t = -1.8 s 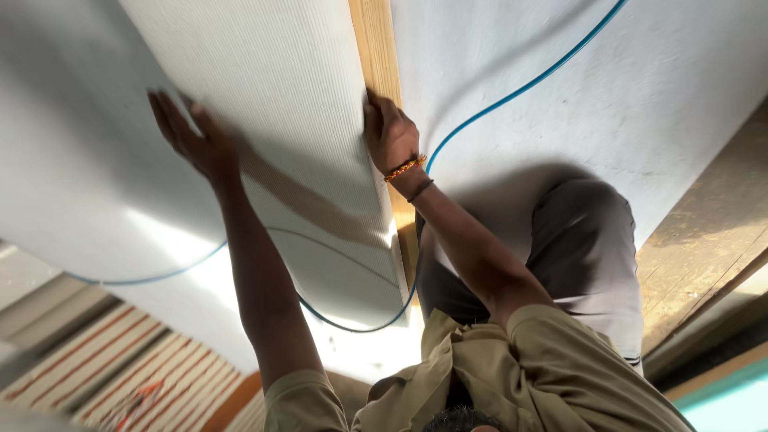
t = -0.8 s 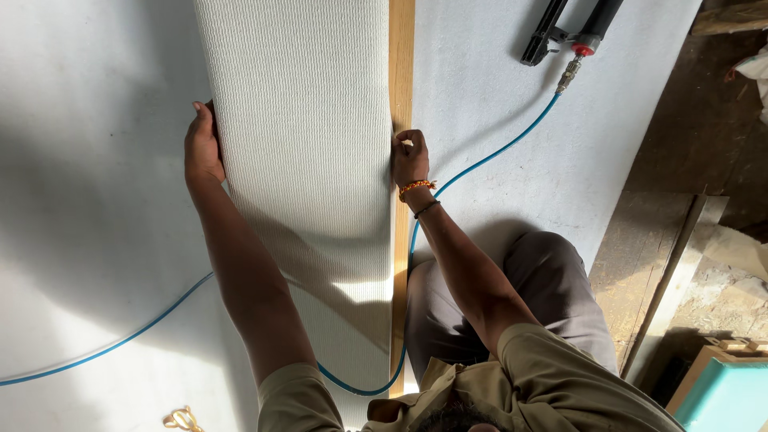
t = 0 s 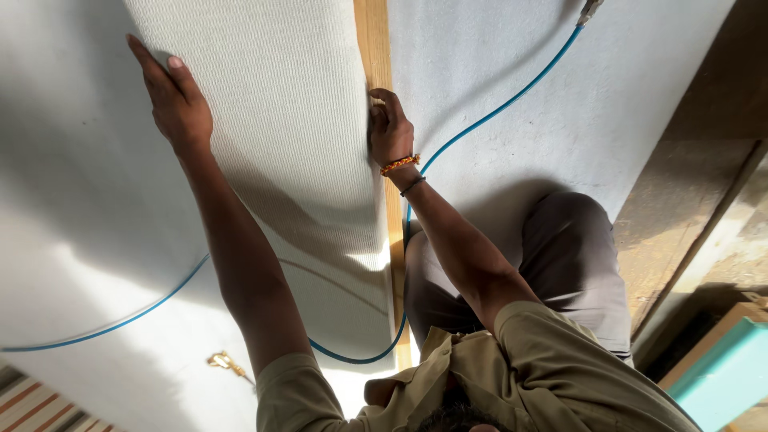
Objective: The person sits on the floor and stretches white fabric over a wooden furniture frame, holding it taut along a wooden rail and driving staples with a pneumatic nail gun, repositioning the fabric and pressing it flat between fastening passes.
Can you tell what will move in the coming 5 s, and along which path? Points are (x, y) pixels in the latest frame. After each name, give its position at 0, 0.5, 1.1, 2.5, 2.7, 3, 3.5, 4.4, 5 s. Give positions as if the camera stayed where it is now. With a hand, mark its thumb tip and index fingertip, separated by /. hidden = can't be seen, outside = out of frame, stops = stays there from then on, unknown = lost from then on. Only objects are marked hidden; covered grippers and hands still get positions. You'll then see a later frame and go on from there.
grey and red pneumatic staple gun: hidden hidden hidden hidden outside (516, 29) (418, 68) (423, 110) (456, 119)
white textured fabric: (286, 150) (275, 139) (280, 161) (279, 119) (278, 118) (274, 118) (272, 106) (282, 103) (289, 122)
left hand: (172, 60)/(130, 40) (149, 69)/(122, 47) (271, 94)/(236, 62) (359, 120)/(362, 80) (361, 125)/(362, 87) (363, 129)/(360, 95) (371, 133)/(358, 100) (374, 130)/(340, 100) (363, 126)/(338, 96)
right hand: (376, 105)/(373, 91) (364, 124)/(372, 118) (366, 125)/(359, 108) unknown

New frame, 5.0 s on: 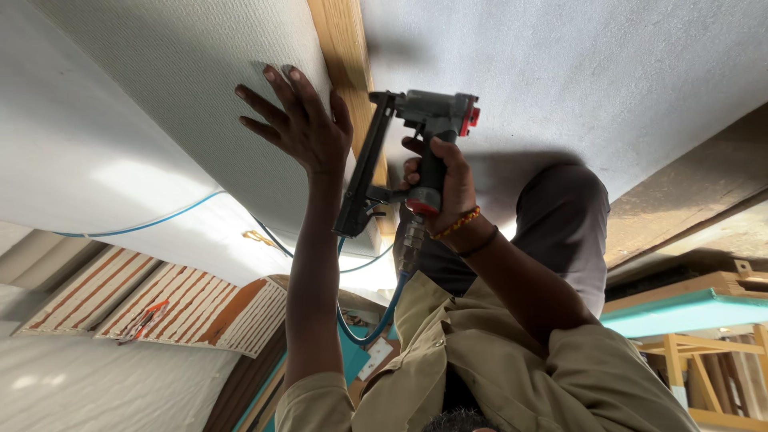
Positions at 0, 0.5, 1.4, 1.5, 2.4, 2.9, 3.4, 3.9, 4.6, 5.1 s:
grey and red pneumatic staple gun: (414, 146) (603, 113) (543, 183) (543, 183) (543, 183) (543, 183) (543, 183) (591, 172) (391, 142) (383, 135)
white textured fabric: (240, 108) (259, 128) (286, 108) (284, 108) (296, 125) (278, 134) (292, 144) (279, 134) (256, 116) (257, 116)
left hand: (333, 89)/(292, 72) (335, 88)/(286, 64) (145, 97)/(182, 75) (141, 92)/(176, 70) (225, 65)/(176, 39) (354, 99)/(342, 88) (345, 98)/(340, 74) (341, 113)/(335, 82) (359, 118)/(345, 99) (361, 126)/(346, 113)
right hand: (435, 140)/(406, 142) (631, 91)/(610, 90) (364, 100)/(369, 99) (368, 97)/(373, 97) (364, 97)/(367, 95) (366, 91)/(372, 86) unknown

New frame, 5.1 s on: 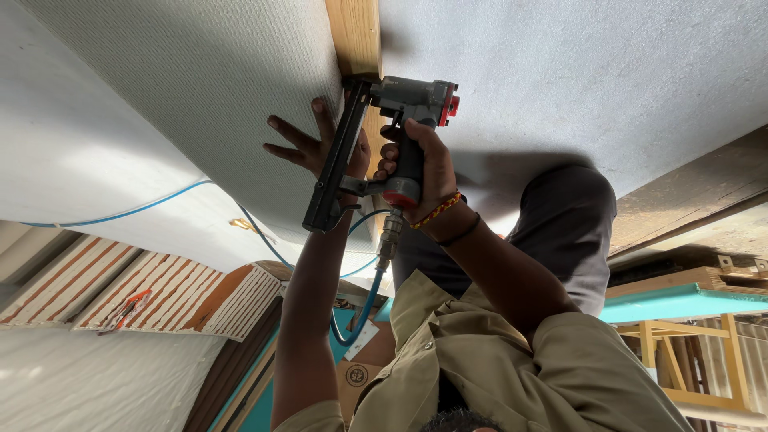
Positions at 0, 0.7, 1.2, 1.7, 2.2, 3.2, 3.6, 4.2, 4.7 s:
grey and red pneumatic staple gun: (389, 134) (425, 153) (396, 145) (572, 142) (681, 94) (597, 146) (616, 227) (536, 374) (536, 374)
white textured fabric: (246, 102) (242, 99) (241, 108) (270, 112) (270, 112) (270, 112) (270, 112) (270, 112) (262, 111)
left hand: (360, 118)/(346, 106) (351, 118)/(332, 102) (361, 124)/(328, 109) (348, 122)/(323, 109) (348, 124)/(321, 113) (347, 107)/(328, 85) (341, 98)/(316, 80) (353, 74)/(324, 55) (355, 73)/(315, 42)
right hand: (413, 121)/(388, 132) (443, 143)/(419, 150) (414, 137)/(391, 146) (605, 172)/(569, 164) (684, 114)/(630, 99) (713, 51)/(658, 65) (692, 99)/(747, 91) (432, 149)/(429, 140) (362, 121)/(366, 117)

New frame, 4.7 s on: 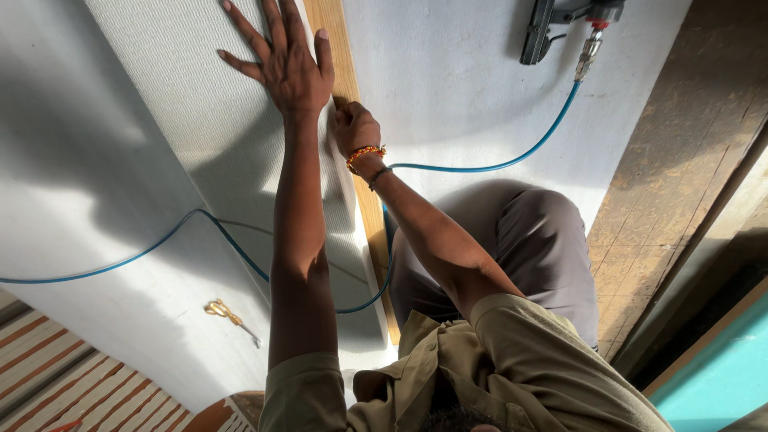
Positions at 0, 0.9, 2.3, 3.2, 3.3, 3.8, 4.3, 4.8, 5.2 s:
grey and red pneumatic staple gun: (574, 12) (574, 12) (574, 12) (574, 12) (574, 12) (574, 12) (570, 14) outside (366, 0)
white textured fabric: (246, 144) (247, 152) (250, 135) (271, 162) (272, 161) (258, 154) (228, 140) (220, 150) (226, 144)
left hand: (319, 31)/outside (314, 31)/(281, 2) (123, 92)/(131, 76) (336, 78)/(311, 43) (333, 78)/(311, 44) (330, 88)/(315, 42) (326, 103)/(315, 65) (326, 113)/(316, 77) (336, 108)/(317, 71)
right hand: (334, 102)/(339, 104) (331, 111)/(330, 95) (331, 89)/(321, 63) (327, 89)/(327, 69) (325, 89)/(326, 67) (328, 98)/(322, 71) (607, 46)/(620, 23) (517, 76)/(516, 73) (382, 91)/(367, 105)

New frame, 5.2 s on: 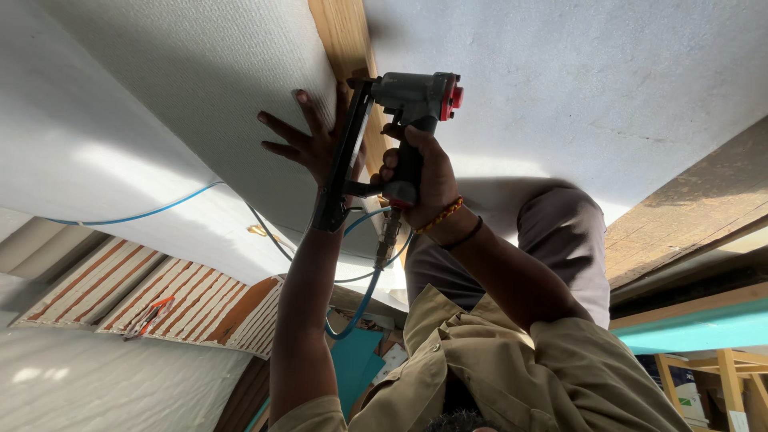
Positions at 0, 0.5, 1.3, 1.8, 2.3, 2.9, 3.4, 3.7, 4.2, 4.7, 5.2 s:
grey and red pneumatic staple gun: (394, 130) (379, 123) (391, 143) (395, 147) (546, 141) (572, 143) stops
white textured fabric: (246, 108) (238, 104) (244, 108) (243, 106) (262, 134) (287, 172) (288, 170) (286, 175) (287, 182) (295, 175) (295, 180)
left hand: (362, 108)/(339, 84) (357, 114)/(340, 92) (359, 119)/(318, 100) (357, 117)/(320, 101) (346, 117)/(313, 97) (337, 98)/(319, 78) (336, 89)/(327, 83) (339, 88)/(326, 81) (343, 86)/(327, 77) (202, 118)/(158, 96) (290, 135)/(254, 111)
right hand: (412, 132)/(395, 133) (402, 110)/(381, 119) (410, 134)/(389, 143) (414, 139)/(393, 147) (554, 170)/(546, 152) (397, 167)/(398, 155) (365, 151)/(375, 151) (372, 152)/(376, 145) (369, 155)/(365, 146) (368, 150)/(361, 140) (371, 148)/(363, 139)

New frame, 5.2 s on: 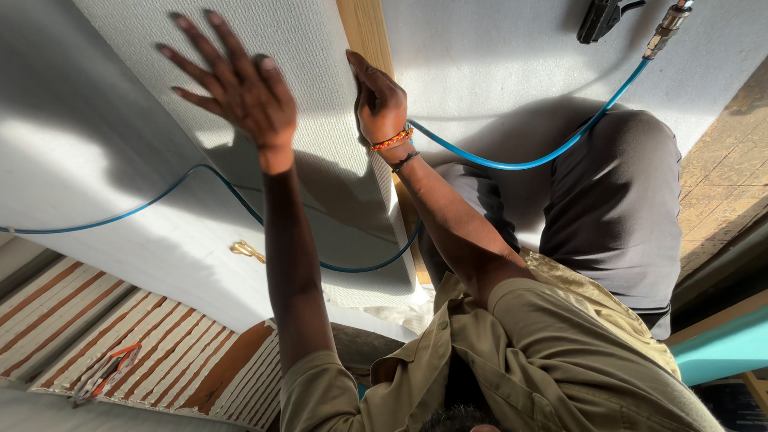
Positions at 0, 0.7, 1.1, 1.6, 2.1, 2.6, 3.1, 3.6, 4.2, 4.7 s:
grey and red pneumatic staple gun: (612, 12) (612, 12) (612, 12) (612, 12) (612, 12) outside (432, 66) (394, 64) (398, 93) (395, 90)
white textured fabric: (270, 120) (260, 117) (255, 97) (264, 94) (253, 74) (233, 46) (215, 15) outside (209, 5) (212, 3)
left hand: (263, 62)/(216, 27) (341, 62)/(307, 20) (139, 16)/outside (335, 37)/outside (334, 43)/outside (342, 46)/outside (345, 50)/(304, 2) (358, 43)/outside (358, 48)/(308, 8) (362, 52)/(307, 7)
right hand: (364, 73)/(352, 51) (342, 71)/(343, 30) (343, 73)/(334, 28) (344, 86)/(342, 38) (429, 71)/(423, 47) outside (467, 16)/(446, 43) outside/(392, 35) (424, 41)/(399, 70) (416, 37)/(397, 66)

